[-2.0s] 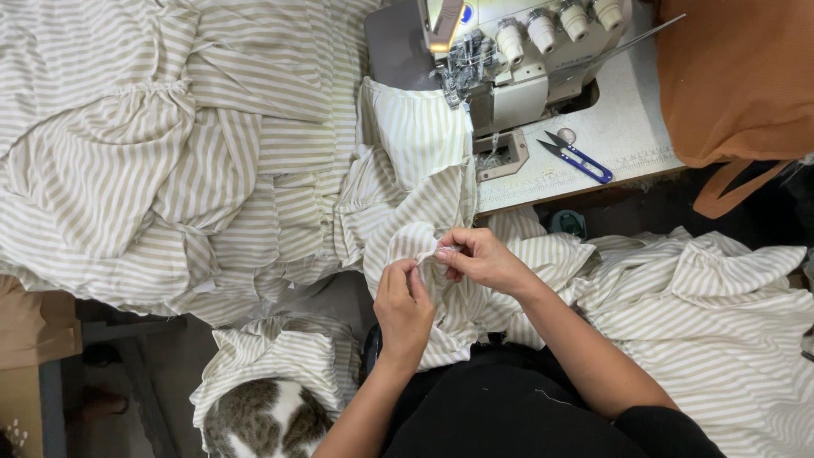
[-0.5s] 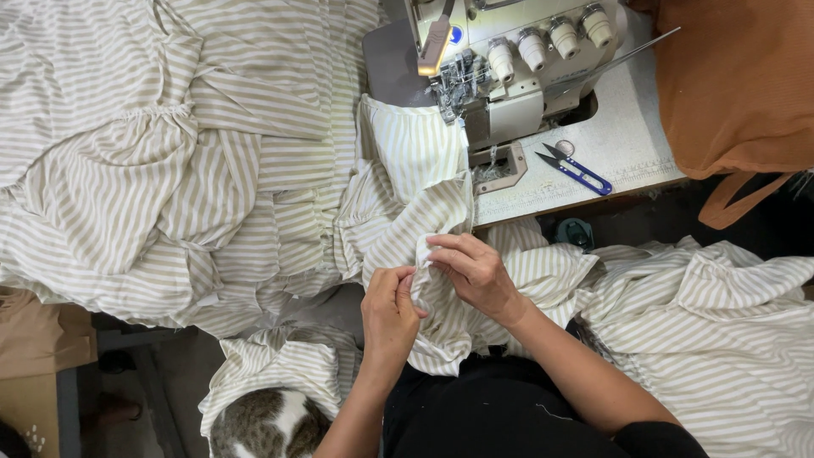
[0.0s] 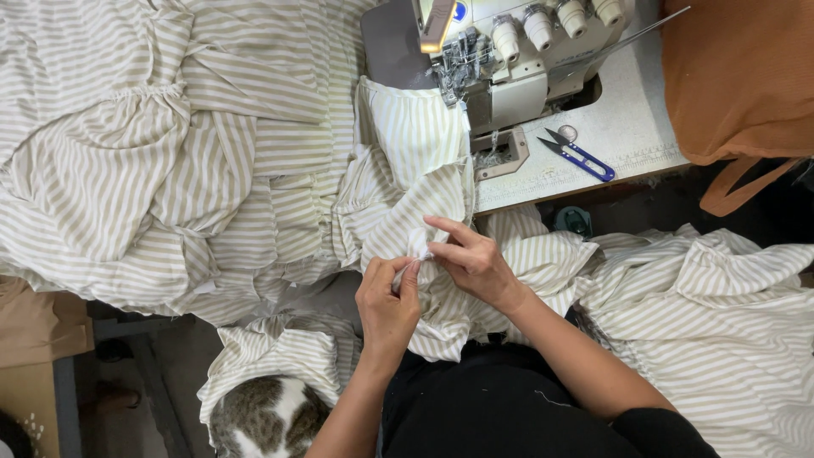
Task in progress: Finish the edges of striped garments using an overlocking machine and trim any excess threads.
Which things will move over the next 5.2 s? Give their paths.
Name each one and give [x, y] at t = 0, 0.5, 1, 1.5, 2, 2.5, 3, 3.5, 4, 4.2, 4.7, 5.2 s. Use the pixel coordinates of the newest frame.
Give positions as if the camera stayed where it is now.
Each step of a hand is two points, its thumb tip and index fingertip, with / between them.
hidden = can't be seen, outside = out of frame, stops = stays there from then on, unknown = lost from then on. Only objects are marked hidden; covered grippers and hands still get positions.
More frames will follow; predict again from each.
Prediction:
beige and white striped garment: [417, 210] [414, 213] [412, 220] [413, 218] [417, 219] [417, 224] [419, 226] [410, 225] [406, 227] stops
left hand: [414, 261]/[413, 261] [415, 267]/[414, 265] [418, 265]/[417, 263] [422, 272]/[428, 266] [434, 276]/[437, 271] [442, 280]/[448, 273] [447, 283]/[455, 279] [452, 281]/[451, 280] [445, 281]/[448, 278] [440, 279]/[441, 275] [448, 281]/[449, 278] [449, 281]/[452, 278]
right hand: [430, 250]/[425, 251] [424, 257]/[431, 260] [426, 251]/[434, 259] [437, 227]/[440, 222] [429, 289]/[425, 279] [460, 242]/[469, 238] [465, 283]/[473, 294] [463, 283]/[463, 281] stops

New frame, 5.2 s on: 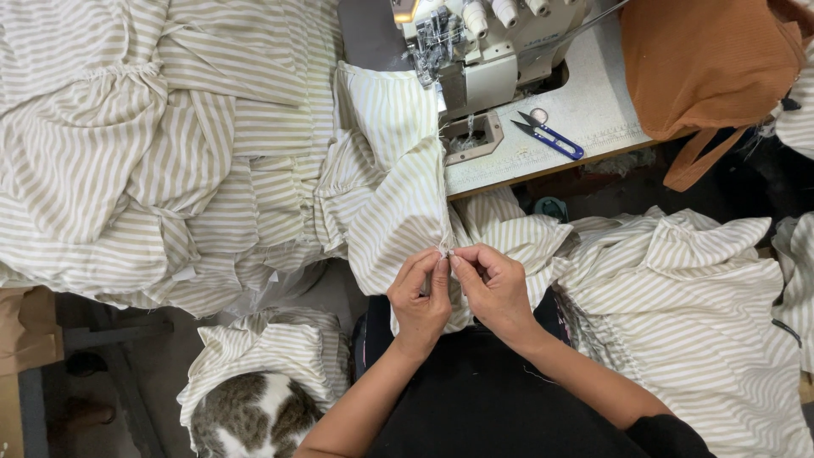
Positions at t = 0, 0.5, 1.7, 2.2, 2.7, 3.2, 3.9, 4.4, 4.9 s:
beige and white striped garment: [398, 209] [400, 211] [393, 228] [387, 239] stops
left hand: [442, 257]/[445, 254] [448, 272]/[444, 256] [415, 301]/[436, 275] [426, 299]/[447, 283] [429, 299]/[453, 282] [429, 297]/[453, 282] [431, 298]/[453, 283] [429, 302]/[453, 285] [430, 306]/[440, 305]
right hand: [455, 258]/[449, 259] [454, 257]/[447, 253] [424, 240]/[419, 224] [424, 184]/[428, 184] [410, 188]/[417, 198] [412, 188]/[421, 203] [419, 183]/[427, 197] [421, 184]/[434, 193] [419, 189]/[432, 206]

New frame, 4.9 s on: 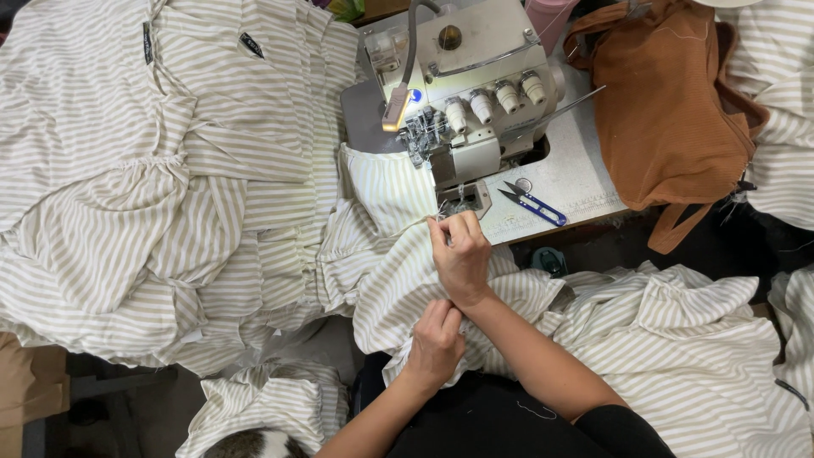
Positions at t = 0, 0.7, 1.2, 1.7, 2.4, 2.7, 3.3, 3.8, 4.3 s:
beige and white striped garment: [404, 270] [405, 271] [405, 270] [403, 271] [403, 269] [418, 276] [424, 269] [419, 252] [426, 259]
left hand: [441, 330]/[451, 329] [440, 322]/[462, 309] [437, 325]/[459, 311] [437, 328]/[459, 311] [439, 323]/[456, 313] [401, 256]/[415, 245] [410, 231]/[421, 227] [412, 201]/[410, 201] [416, 207]/[427, 202]
right hand: [430, 220]/[443, 235] [428, 221]/[439, 224] [428, 218]/[430, 206] [428, 218]/[432, 222] [431, 218]/[431, 222] [435, 218]/[434, 222] [440, 217]/[437, 220] [439, 194]/[435, 197] [436, 181]/[430, 182]

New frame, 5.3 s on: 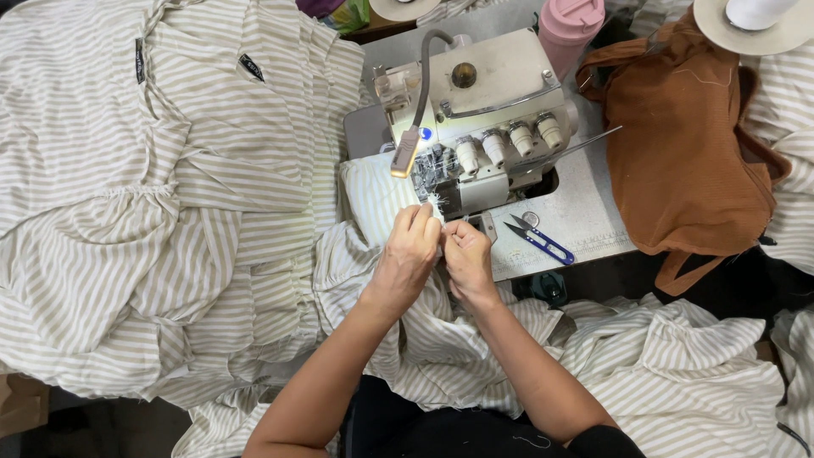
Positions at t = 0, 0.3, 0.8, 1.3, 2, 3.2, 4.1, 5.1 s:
beige and white striped garment: [426, 312] [430, 312] [431, 315] [431, 318] [409, 277] [394, 276] [392, 275] [400, 283]
left hand: [432, 233]/[433, 237] [433, 233]/[434, 236] [440, 230]/[436, 232] [450, 229]/[437, 231] [429, 318]/[448, 316] [427, 300]/[430, 296] [425, 304]/[431, 298] [351, 299]/[328, 282]
right hand: [444, 226]/[440, 235] [441, 230]/[438, 238] [442, 231]/[439, 243] [445, 232]/[441, 242] [442, 237]/[426, 243] [430, 246]/[427, 247] [430, 276]/[431, 287] [444, 285]/[449, 289]

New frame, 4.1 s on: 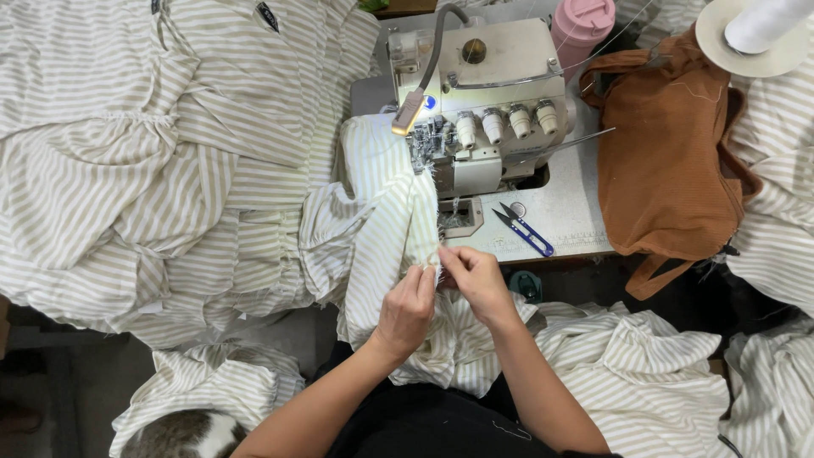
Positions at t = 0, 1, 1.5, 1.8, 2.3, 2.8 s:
beige and white striped garment: [397, 244] [402, 254] [405, 240] [417, 242] [418, 243] [425, 240]
left hand: [426, 276]/[432, 271] [353, 263]/[334, 243] [284, 104]/[284, 115] [386, 137]/[359, 111] [405, 175]/[394, 179] [417, 177]/[417, 181]
right hand: [434, 250]/[433, 261] [444, 262]/[448, 267] [455, 261]/[454, 270] [453, 263]/[458, 273] stops

